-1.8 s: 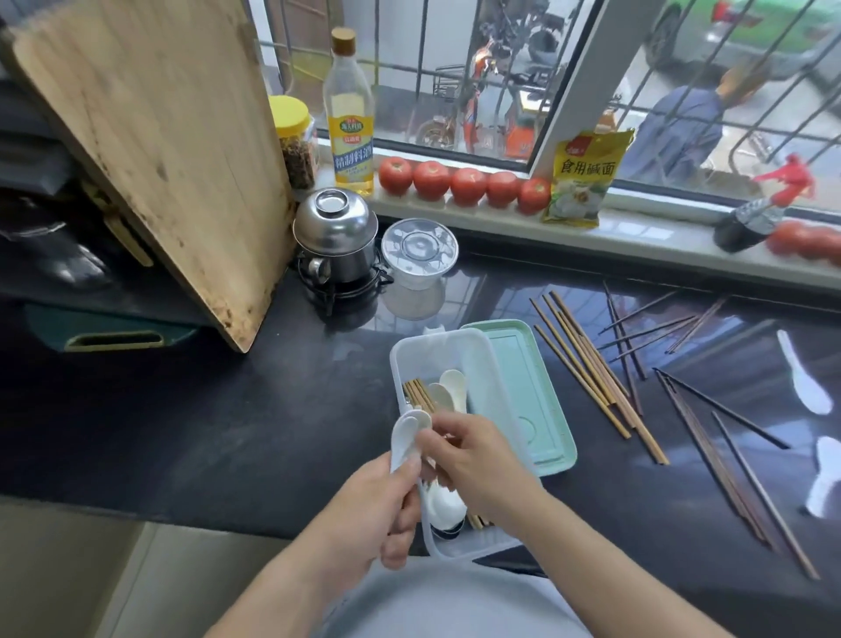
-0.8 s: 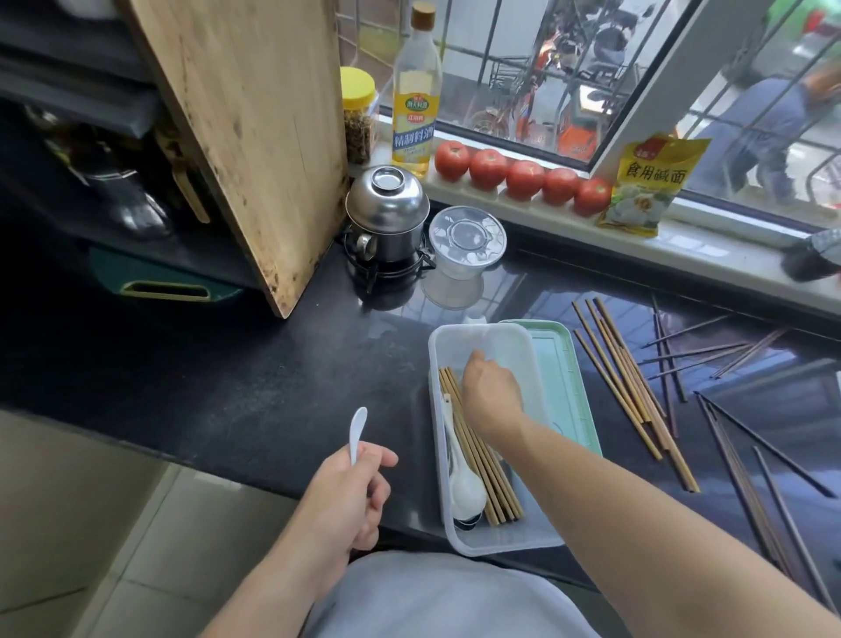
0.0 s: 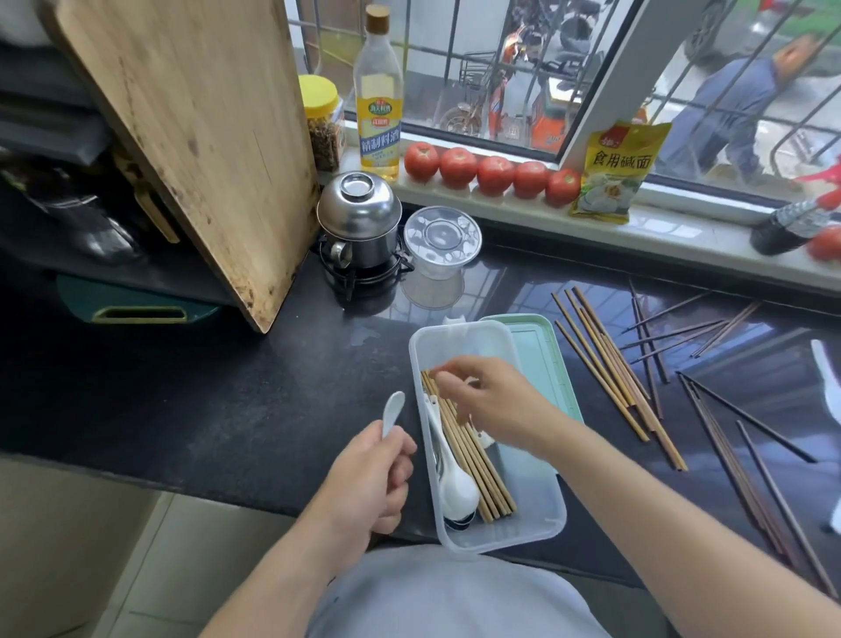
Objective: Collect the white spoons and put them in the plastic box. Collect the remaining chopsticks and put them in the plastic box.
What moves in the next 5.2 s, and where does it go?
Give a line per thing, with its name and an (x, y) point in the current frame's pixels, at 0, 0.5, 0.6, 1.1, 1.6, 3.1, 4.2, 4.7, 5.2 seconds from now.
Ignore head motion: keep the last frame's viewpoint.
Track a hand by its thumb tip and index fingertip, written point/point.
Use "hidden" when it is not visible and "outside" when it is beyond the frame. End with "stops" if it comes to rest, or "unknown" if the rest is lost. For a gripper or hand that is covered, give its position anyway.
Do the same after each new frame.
small white spoon: (392, 412) (469, 404) (477, 423) (474, 392) stops
bundle of wooden chopsticks: (616, 371) (616, 371) (616, 371) (616, 371) (616, 371) (616, 371) (616, 371) (519, 423) (522, 402)
left hand: (401, 438)/(405, 449) (409, 418)/(415, 406) (403, 427)/(411, 414) (435, 412)/(454, 404) (772, 494)/(793, 500) (812, 484)/(808, 485) (602, 393)/(616, 397) (607, 392)/(618, 401) (602, 368)/(612, 365)
right hand: (437, 378)/(428, 385) (477, 368)/(464, 362) (465, 371)/(455, 366) (524, 363)/(533, 370) (796, 507)/(789, 514) (808, 501)/(811, 510) (663, 445)/(667, 456) (627, 395)/(633, 388) (669, 425)/(666, 437)

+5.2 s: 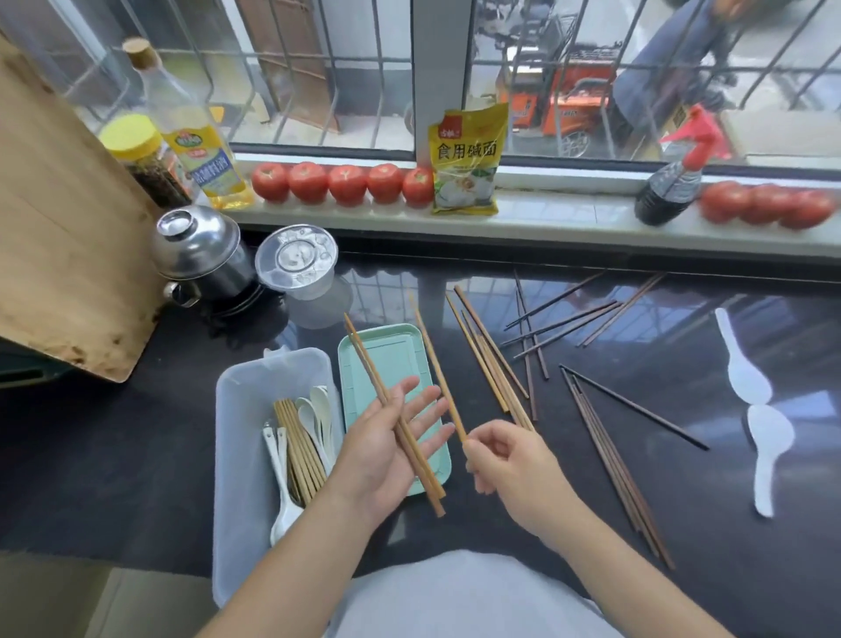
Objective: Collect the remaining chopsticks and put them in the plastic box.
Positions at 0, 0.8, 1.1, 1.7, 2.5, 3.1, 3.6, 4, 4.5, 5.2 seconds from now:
bundle of wooden chopsticks: (396, 417) (346, 390) (370, 395) (382, 410) (385, 414) (408, 408) (363, 404) (461, 412) (489, 407) (484, 459)
bunch of brown chopsticks: (618, 467) (618, 467) (618, 467) (618, 467) (618, 467) (618, 467) (618, 467) (618, 467) (618, 467) (603, 446)
left hand: (400, 390)/(421, 382) (367, 396)/(377, 408) (389, 404)/(400, 411) (399, 405)/(418, 406) (402, 412)/(414, 414) (425, 379)/(444, 398) (391, 379)/(385, 387) (508, 385)/(523, 394) (577, 409)/(581, 406) (566, 477)/(561, 485)
right hand: (471, 444)/(466, 458) (492, 394)/(512, 387) (506, 404)/(501, 394) (450, 455)/(444, 470) (487, 410)/(492, 386) (414, 404)/(410, 424) (470, 353)/(470, 344) (514, 400)/(513, 410) (630, 437)/(587, 442) (662, 522)/(648, 484)

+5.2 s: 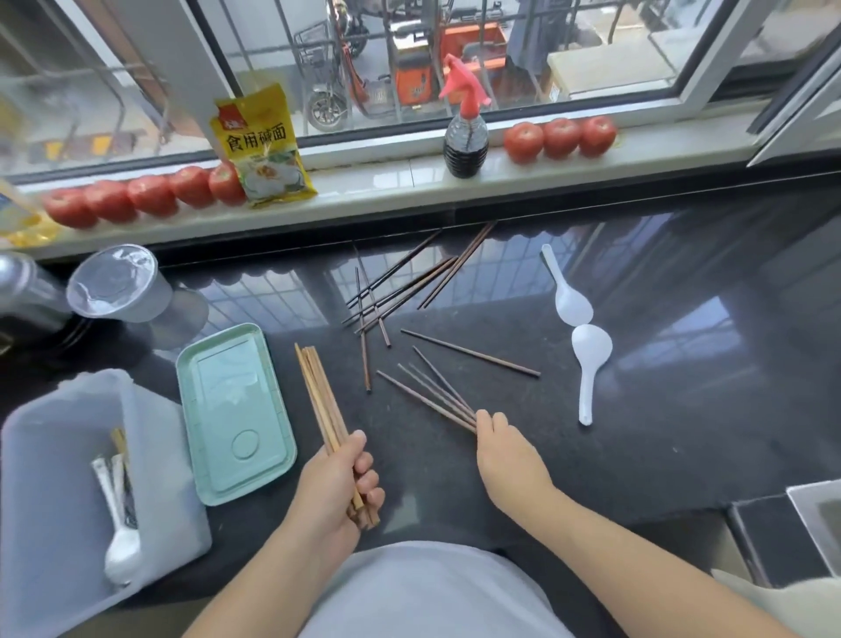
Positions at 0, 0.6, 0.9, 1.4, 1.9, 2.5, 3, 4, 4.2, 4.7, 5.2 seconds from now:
bundle of wooden chopsticks: (336, 437) (348, 410) (266, 437) (251, 403) (264, 415) (298, 374) (288, 324) (259, 371) (259, 375) (301, 372) (324, 384)
bunch of brown chopsticks: (440, 397) (330, 391) hidden hidden hidden hidden hidden hidden hidden hidden hidden
pair of dark chopsticks: (368, 320) (368, 320) (368, 320) (368, 320) (369, 335) (352, 378) (373, 369) hidden hidden hidden hidden
bunch of dark chopsticks: (415, 280) (415, 280) (415, 280) (415, 280) (415, 280) (415, 280) (415, 280) (422, 305) (385, 249) (405, 386) (345, 392)
left hand: (364, 436)/(357, 445) (379, 401)/(396, 412) (296, 425)/(288, 432) (286, 383)/(286, 399) (292, 397)/(289, 407) (305, 349)/(326, 358) (322, 318)/(319, 323) (299, 364)/(289, 373) (299, 365)/(290, 375) (337, 369)/(334, 372) (357, 371)/(349, 374)
right hand: (494, 455)/(482, 423) (378, 449)/(374, 416) (490, 366)/(505, 351) (316, 394)/(326, 405) (405, 389)/(396, 375) (361, 419)/(348, 423) (415, 331)/(390, 358) (435, 289)/(422, 284) (415, 276)/(415, 279) (386, 452)/(371, 444) (345, 398)/(354, 439)

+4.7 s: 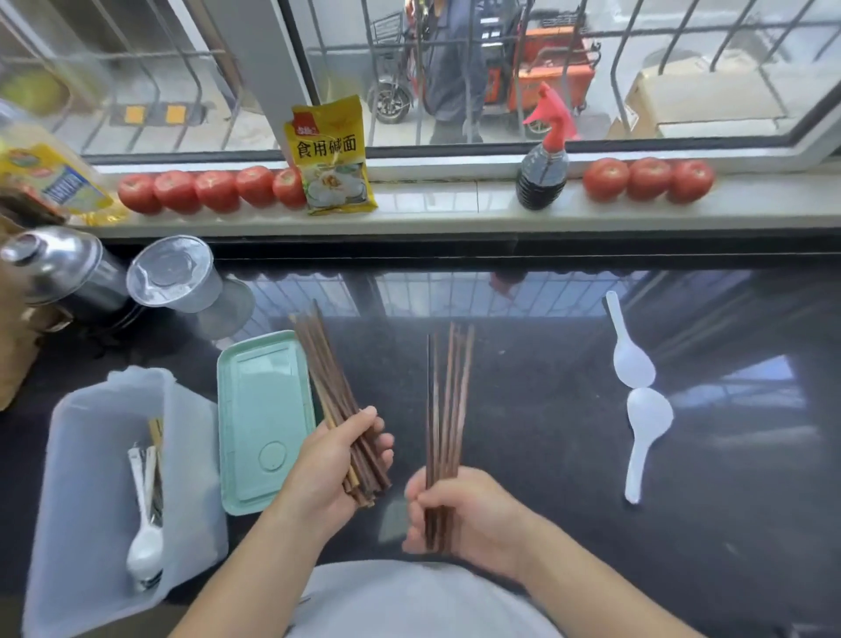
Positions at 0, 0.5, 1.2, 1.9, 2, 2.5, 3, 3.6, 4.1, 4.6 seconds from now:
bundle of wooden chopsticks: (342, 408) (365, 430) (395, 490) outside outside outside outside outside outside outside
bunch of dark chopsticks: (445, 437) (383, 444) hidden hidden hidden hidden hidden hidden hidden hidden
left hand: (378, 409)/(375, 413) (400, 420)/(392, 425) (414, 547)/(408, 519) outside outside outside outside outside outside outside
right hand: (419, 512)/(405, 501) (386, 452)/(387, 493) (358, 433)/(375, 414) outside outside (133, 520)/(129, 522) (134, 503)/(133, 511) outside (127, 509)/(114, 533) (68, 521)/(66, 545)

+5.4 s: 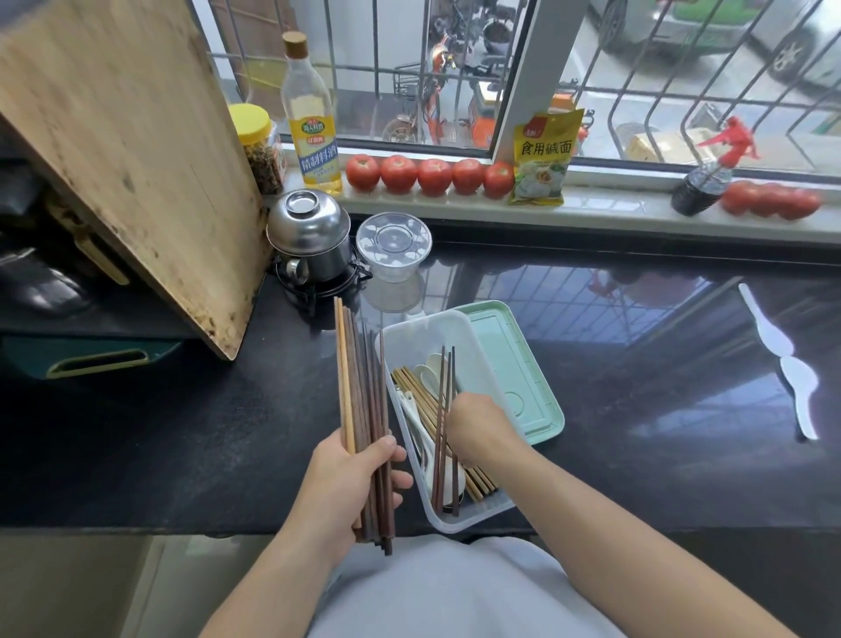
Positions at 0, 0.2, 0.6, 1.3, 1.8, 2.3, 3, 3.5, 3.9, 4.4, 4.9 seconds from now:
bundle of wooden chopsticks: (365, 424) (371, 426) (362, 428) (380, 417) (357, 425) (362, 421) (373, 424) (349, 423) (357, 423) (344, 417) (354, 416)
left hand: (392, 433)/(387, 428) (402, 435)/(398, 427) (395, 435)/(386, 432) (412, 435)/(410, 432) (388, 436)/(387, 429) (395, 431)/(390, 428) (405, 436)/(406, 426) (384, 427)/(380, 426) (387, 429)/(385, 419) (376, 426)/(375, 421) (383, 426)/(384, 419)
right hand: (462, 428)/(458, 429) (436, 401)/(442, 429) (469, 385)/(464, 405) (431, 396)/(429, 423) (439, 407)/(451, 417) (464, 381)/(457, 404) (401, 415)/(395, 434) (459, 409)/(461, 422) (424, 395)/(429, 422) (457, 379)/(463, 405) (427, 401)/(441, 433)

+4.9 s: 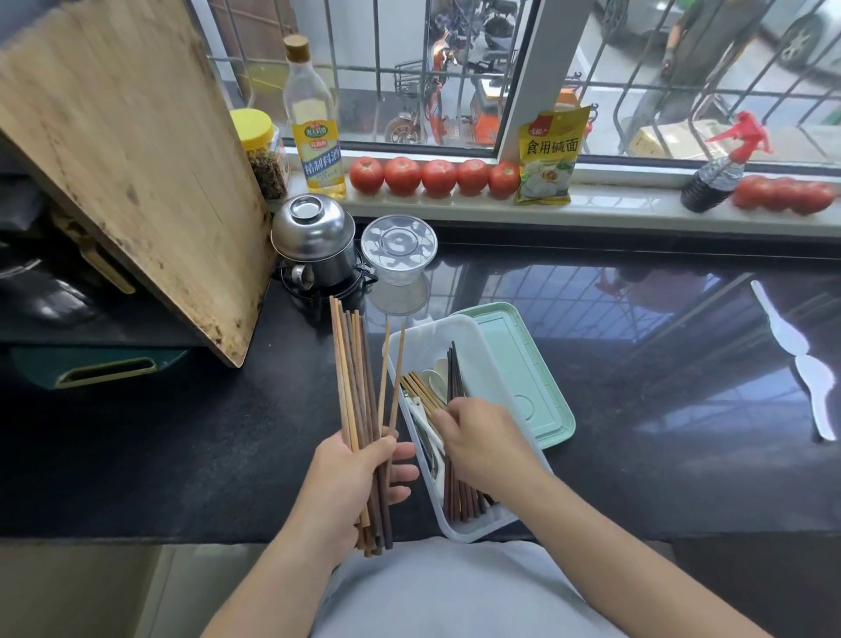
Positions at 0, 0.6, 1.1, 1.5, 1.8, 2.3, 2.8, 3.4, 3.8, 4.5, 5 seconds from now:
bundle of wooden chopsticks: (363, 426) (364, 432) (364, 436) (360, 436) (353, 438) (379, 432) (349, 428) (358, 439) (374, 433) (371, 432) (358, 425)
left hand: (392, 435)/(393, 428) (395, 442)/(397, 434) (395, 446)/(398, 440) (392, 447)/(393, 444) (385, 439)/(383, 439) (412, 444)/(420, 436) (384, 430)/(386, 429) (387, 444)/(396, 439) (407, 448)/(416, 446) (393, 434)/(399, 430) (384, 435)/(394, 429)
right hand: (436, 409)/(451, 442) (477, 424)/(471, 416) (446, 424)/(448, 452) (489, 390)/(478, 407) (453, 420)/(457, 434) (417, 412)/(415, 432) (473, 393)/(478, 416) (439, 426)/(444, 450) (488, 368)/(479, 390) (432, 411)/(440, 434) (498, 365)/(493, 379)

